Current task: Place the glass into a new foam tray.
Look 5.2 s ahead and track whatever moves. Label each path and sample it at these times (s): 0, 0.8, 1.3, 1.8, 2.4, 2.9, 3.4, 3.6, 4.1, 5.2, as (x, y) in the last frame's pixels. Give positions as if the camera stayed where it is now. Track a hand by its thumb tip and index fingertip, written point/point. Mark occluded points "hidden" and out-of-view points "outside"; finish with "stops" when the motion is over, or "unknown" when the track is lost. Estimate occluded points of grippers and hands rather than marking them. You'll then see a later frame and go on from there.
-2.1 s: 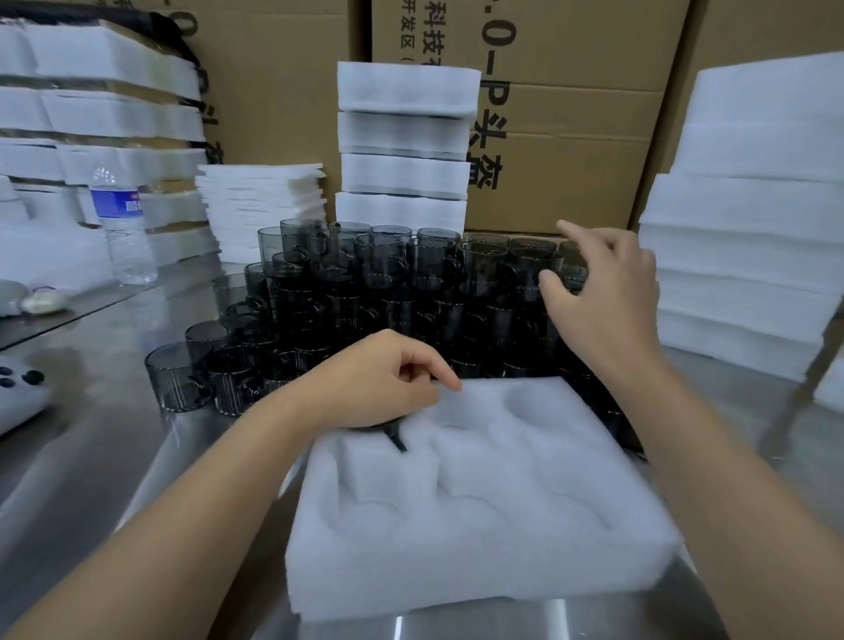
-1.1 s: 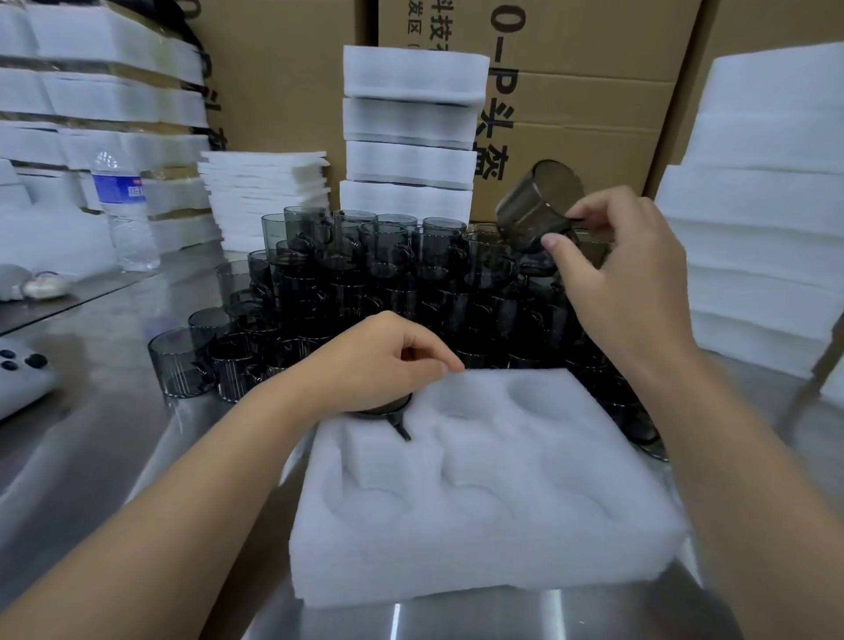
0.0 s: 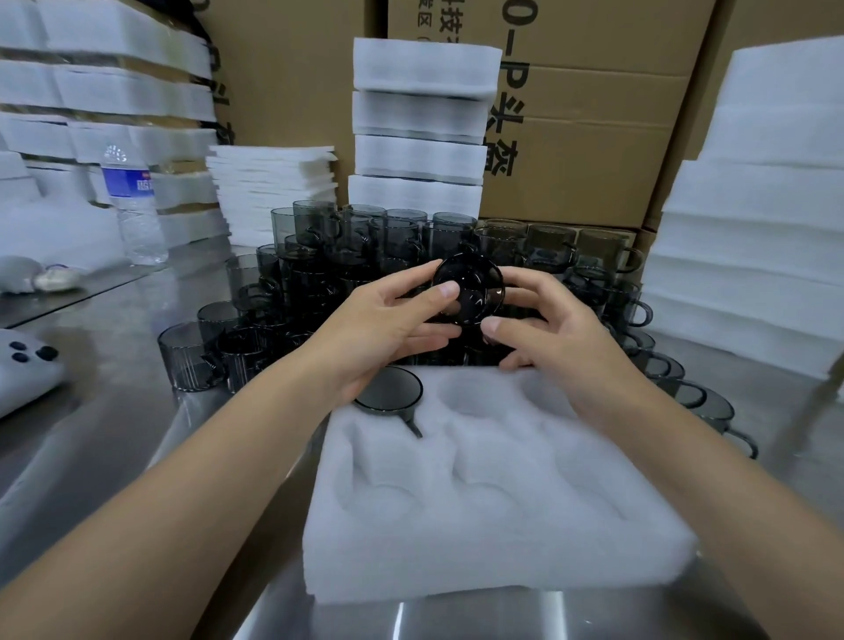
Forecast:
smoky glass mug: (468, 288) (475, 293) (479, 300) (496, 345) (477, 370) (482, 379) (477, 382) (476, 384) (475, 394) (476, 392)
left hand: (455, 285)/(453, 258) (445, 280)/(458, 255) (446, 284)/(463, 261) (477, 302)/(483, 330) (478, 317)/(442, 350) (486, 335)/(445, 356) (491, 368)/(475, 359) (487, 377)/(478, 369) (491, 401)/(481, 381) (482, 390)/(480, 384)
right hand: (482, 321)/(487, 268) (495, 315)/(488, 283) (492, 316)/(491, 283) (505, 296)/(507, 336) (482, 311)/(483, 350) (481, 323)/(477, 346) (481, 327)/(478, 359) (476, 333)/(478, 368) (464, 371)/(466, 374) (579, 325)/(582, 315)

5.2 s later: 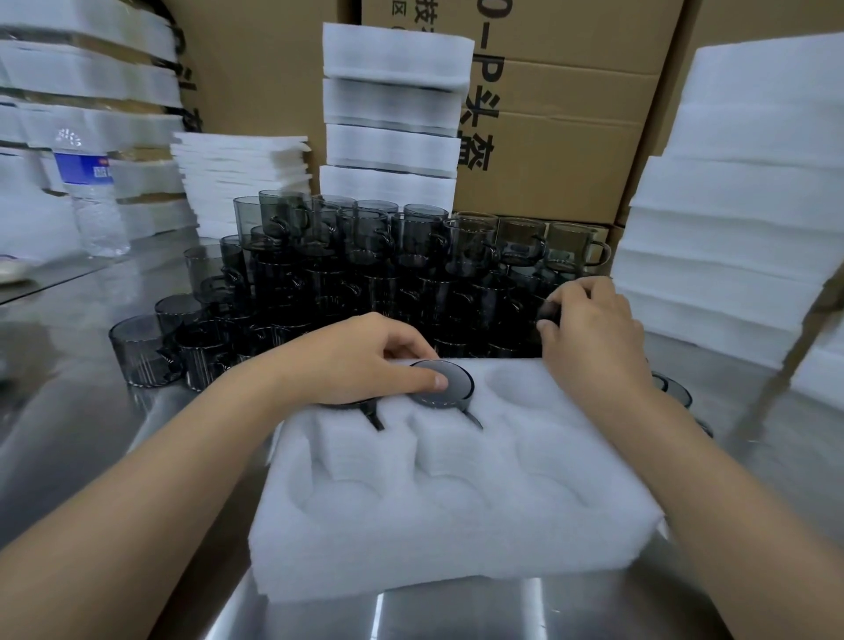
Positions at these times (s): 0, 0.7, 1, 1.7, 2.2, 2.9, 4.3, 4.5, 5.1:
smoky glass mug: (553, 314) (454, 303) (441, 319) (453, 306) (452, 300) (453, 307) (527, 371) (526, 372) (523, 380)
left hand: (448, 382)/(447, 376) (449, 348)/(450, 323) (443, 301)/(442, 342) (434, 321)/(447, 314) (428, 318)/(443, 269) (444, 335)/(450, 283) (436, 333)/(450, 326) stops
right hand: (546, 317)/(550, 307) (466, 317)/(470, 311) (455, 335)/(463, 321) (449, 347)/(464, 269) (448, 340)/(462, 257) (439, 341)/(456, 256) (502, 370)/(501, 336) (495, 372)/(498, 336) (495, 355)/(485, 345)

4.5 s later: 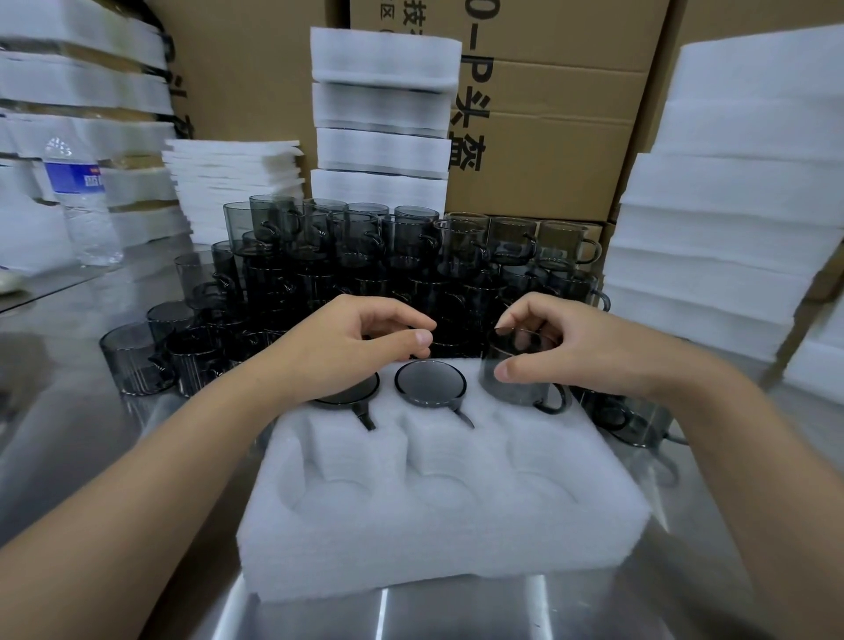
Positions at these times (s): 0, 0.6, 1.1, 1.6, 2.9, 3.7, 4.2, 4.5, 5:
smoky glass mug: (463, 243) (463, 243) (463, 243) (463, 243) (463, 243) (475, 238) (431, 276) (424, 283) (430, 301)
left hand: (426, 334)/(441, 327) (429, 337)/(443, 332) (428, 340)/(444, 334) (428, 341)/(444, 336) (430, 341)/(441, 339) (430, 343)/(443, 331) (410, 281)/(431, 322) (412, 287)/(436, 312) (404, 318)/(428, 286)
right hand: (486, 371)/(489, 336) (484, 355)/(476, 345) (441, 384)/(413, 345) (439, 341)/(428, 337) (488, 269)/(495, 225) (476, 258)/(488, 253) (435, 319)/(447, 312) (428, 328)/(445, 317) (425, 341)/(430, 278)

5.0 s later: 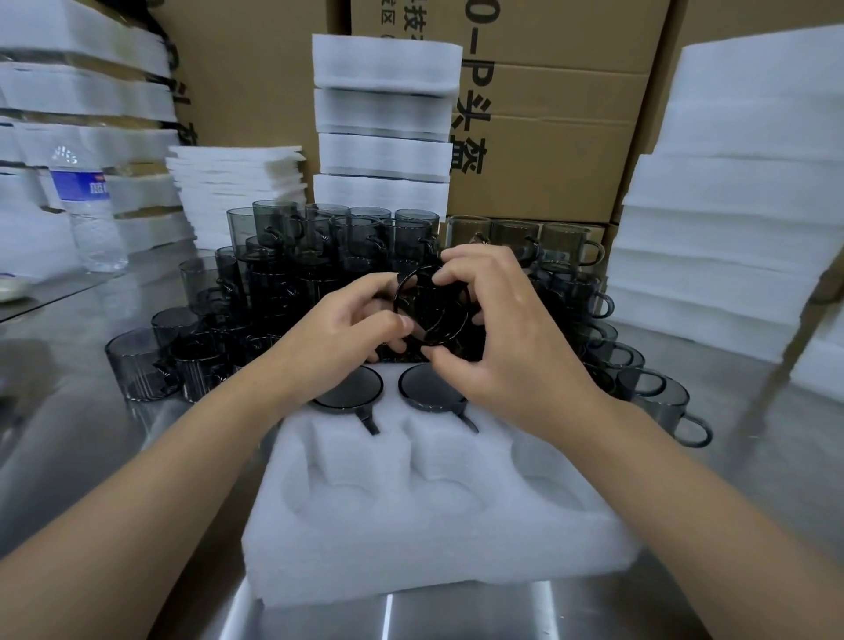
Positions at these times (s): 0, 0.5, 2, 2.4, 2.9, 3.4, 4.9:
smoky glass mug: (433, 305) (440, 316) (334, 396) (320, 426) (343, 453) (365, 389) (334, 465)
left hand: (407, 322)/(431, 290) (411, 316)/(447, 269) (366, 345)/(386, 383) (375, 301)/(394, 379) (383, 311)/(403, 380) (396, 315)/(398, 364) (394, 318)/(412, 348)
right hand: (428, 345)/(432, 281) (414, 359)/(423, 268) (343, 421)/(333, 377) (315, 484)/(345, 450) (335, 500)/(282, 388) (368, 429)/(306, 327) (320, 531)/(254, 418)

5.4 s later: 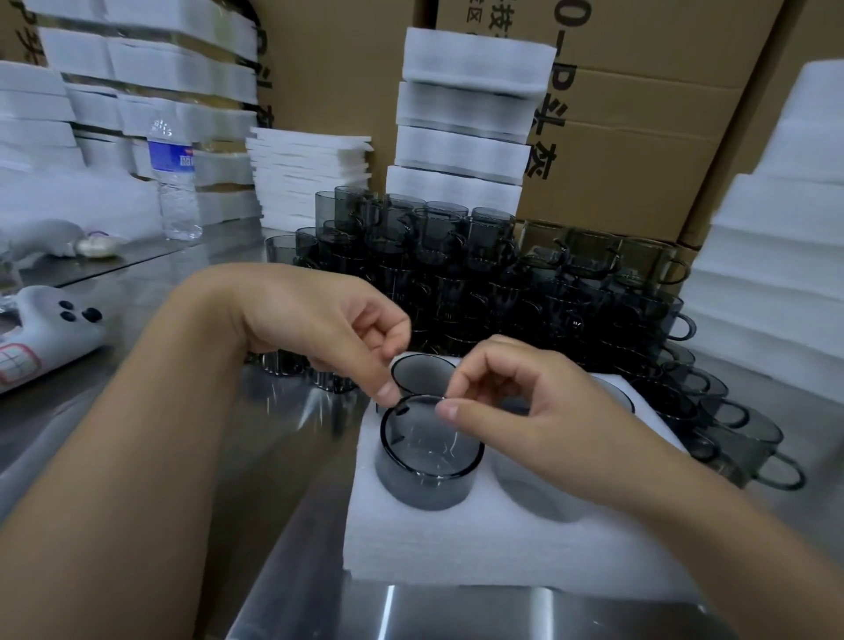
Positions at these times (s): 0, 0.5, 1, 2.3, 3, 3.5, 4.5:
smoky glass mug: hidden hidden hidden (585, 325) (612, 303) (541, 294) (532, 293)
left hand: (390, 410)/(376, 368) (393, 428)/(371, 379) (451, 377)/(442, 340) (494, 344)/(476, 331) (524, 334)/(511, 323) (527, 290)/(523, 301) (491, 291)/(513, 278)
right hand: (426, 411)/(446, 415) (424, 421)/(455, 432) (417, 433)/(442, 408) (561, 329)/(576, 298) (587, 286)/(597, 295) (519, 327)/(544, 314) (534, 319)/(564, 230)

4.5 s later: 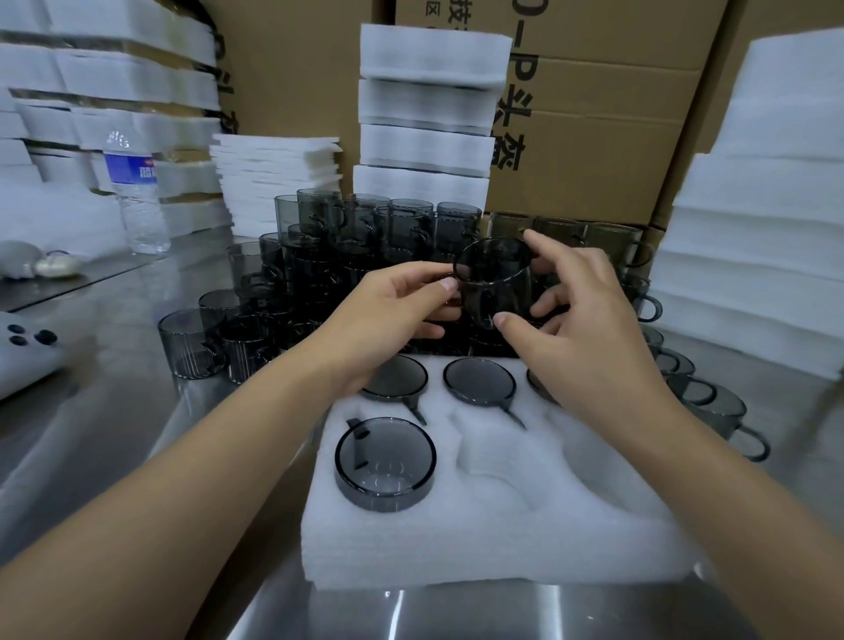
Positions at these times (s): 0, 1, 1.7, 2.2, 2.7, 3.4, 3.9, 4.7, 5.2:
smoky glass mug: (493, 285) (501, 442) (503, 449) (492, 483) (490, 485) (503, 465) stops
smoky glass mug: hidden hidden hidden hidden hidden (626, 367) (615, 319) (494, 293) (486, 281)
left hand: (453, 285)/(473, 271) (462, 271)/(483, 293) (472, 289)/(491, 305) (431, 266)/(408, 302) (441, 276)/(413, 304) (447, 279)/(416, 309) (465, 282)/(442, 319) (473, 285)/(467, 272) (480, 312)/(475, 253)
right hand: (495, 310)/(518, 220) (466, 531)/(428, 370) (440, 485)/(399, 336) (400, 441)/(378, 355) (412, 415)/(361, 376) (623, 395)/(637, 397) (625, 289)/(632, 296) (473, 331)/(519, 282) (500, 312)/(512, 272)

